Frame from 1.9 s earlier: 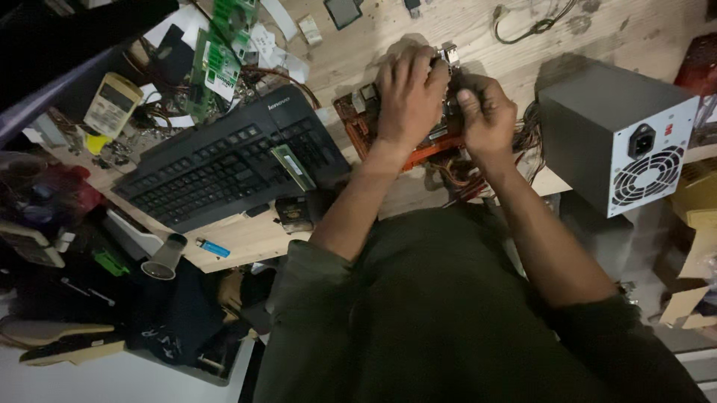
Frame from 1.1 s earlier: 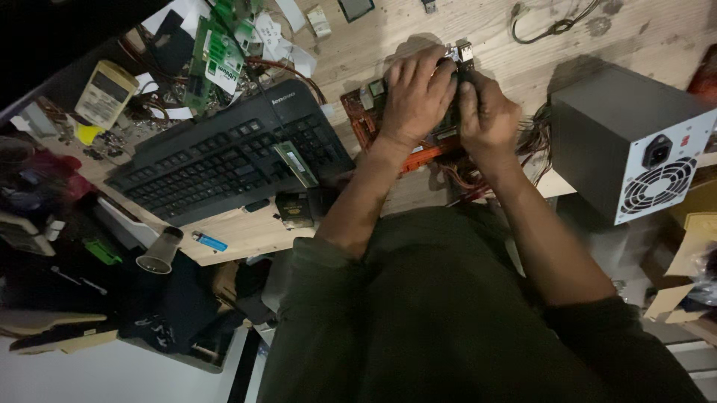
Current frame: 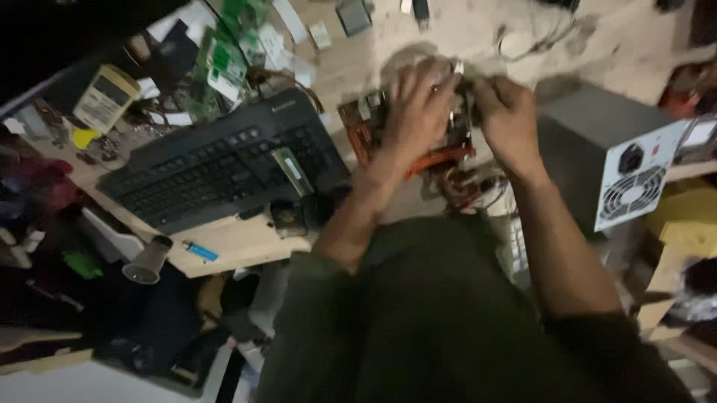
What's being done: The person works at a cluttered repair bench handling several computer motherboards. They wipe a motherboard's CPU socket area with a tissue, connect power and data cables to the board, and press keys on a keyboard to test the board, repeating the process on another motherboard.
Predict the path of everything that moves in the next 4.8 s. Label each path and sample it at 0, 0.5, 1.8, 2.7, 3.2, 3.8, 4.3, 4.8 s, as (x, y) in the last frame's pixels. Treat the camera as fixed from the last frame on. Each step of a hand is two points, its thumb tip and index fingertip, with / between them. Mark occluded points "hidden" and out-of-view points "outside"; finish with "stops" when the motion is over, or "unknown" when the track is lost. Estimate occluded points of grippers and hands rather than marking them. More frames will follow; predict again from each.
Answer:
orange motherboard: (406, 125) (402, 133) (404, 136) (417, 129) (414, 132) (429, 121) (432, 123) (430, 127)
power supply cable with CPU connector: (472, 95) (484, 120) (461, 104) hidden hidden (488, 116) stops
pair of black USB cables: (418, 10) (418, 10) (418, 10) (418, 10) outside (430, 34) (427, 38) (428, 46)
left hand: (460, 97)/(462, 74) (460, 123)/(478, 107) (444, 101)/(449, 85) (431, 88)/(433, 69) (399, 116)/(378, 86) (433, 98)/(415, 73) (427, 98)/(412, 76) (426, 101)/(413, 81)
right hand: (475, 87)/(471, 100) (487, 111)/(478, 119) (456, 106)/(463, 104) (462, 66)/(471, 67) outside (425, 63)/(427, 45) (424, 69)/(421, 56) (423, 70)/(425, 62)

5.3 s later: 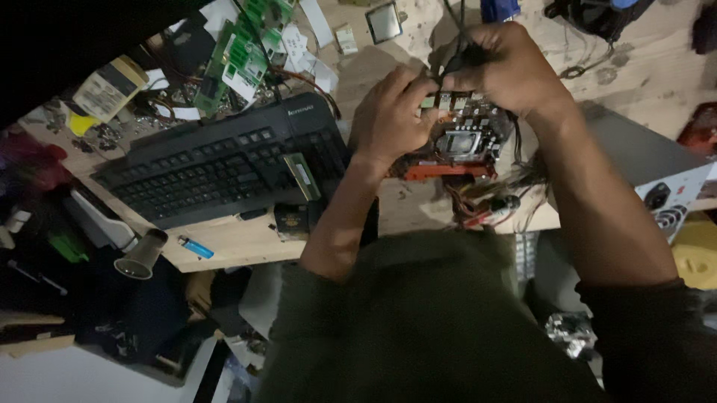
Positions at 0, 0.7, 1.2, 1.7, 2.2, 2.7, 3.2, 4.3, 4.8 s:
orange motherboard: (446, 138) (447, 130) (444, 120) (441, 120) (443, 121) (442, 122) (445, 122) stops
pair of black USB cables: (455, 58) (449, 54) (464, 35) (456, 50) (459, 48) (457, 51) (445, 63) (452, 68) (444, 71)
left hand: (443, 113)/(431, 90) (443, 102)/(428, 76) (436, 88)/(428, 67) (437, 85)/(428, 61) (437, 86)/(429, 61) (439, 84)/(431, 62) (439, 87)/(431, 65) stops
right hand: (444, 81)/(445, 64) (439, 60)/(437, 52) (468, 8)/outside (447, 34)/(441, 18) (448, 37)/(443, 27) (448, 36)/(447, 31) (448, 49)/(445, 39) (464, 33)/(459, 25) (484, 16)/outside

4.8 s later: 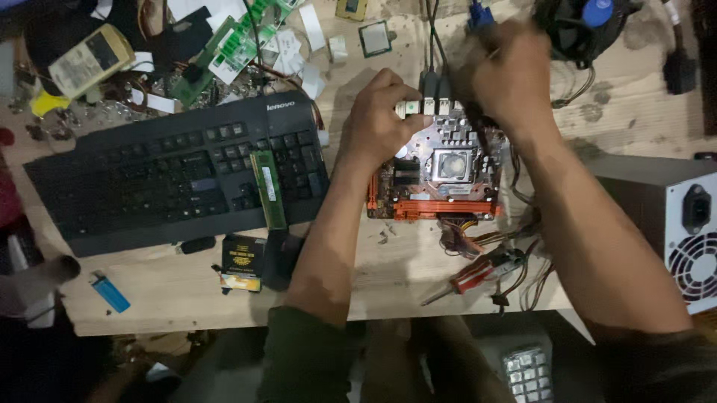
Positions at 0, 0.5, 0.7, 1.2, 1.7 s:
orange motherboard: (436, 162) (438, 154) (441, 150) stops
VGA cable with blue plug: (482, 22) (462, 47) (474, 54) (474, 52) (480, 59)
right hand: (466, 54)/(467, 35) (460, 46)/(465, 35) (471, 51)/(473, 42) (475, 49)/(474, 43) (478, 46)/(474, 53)

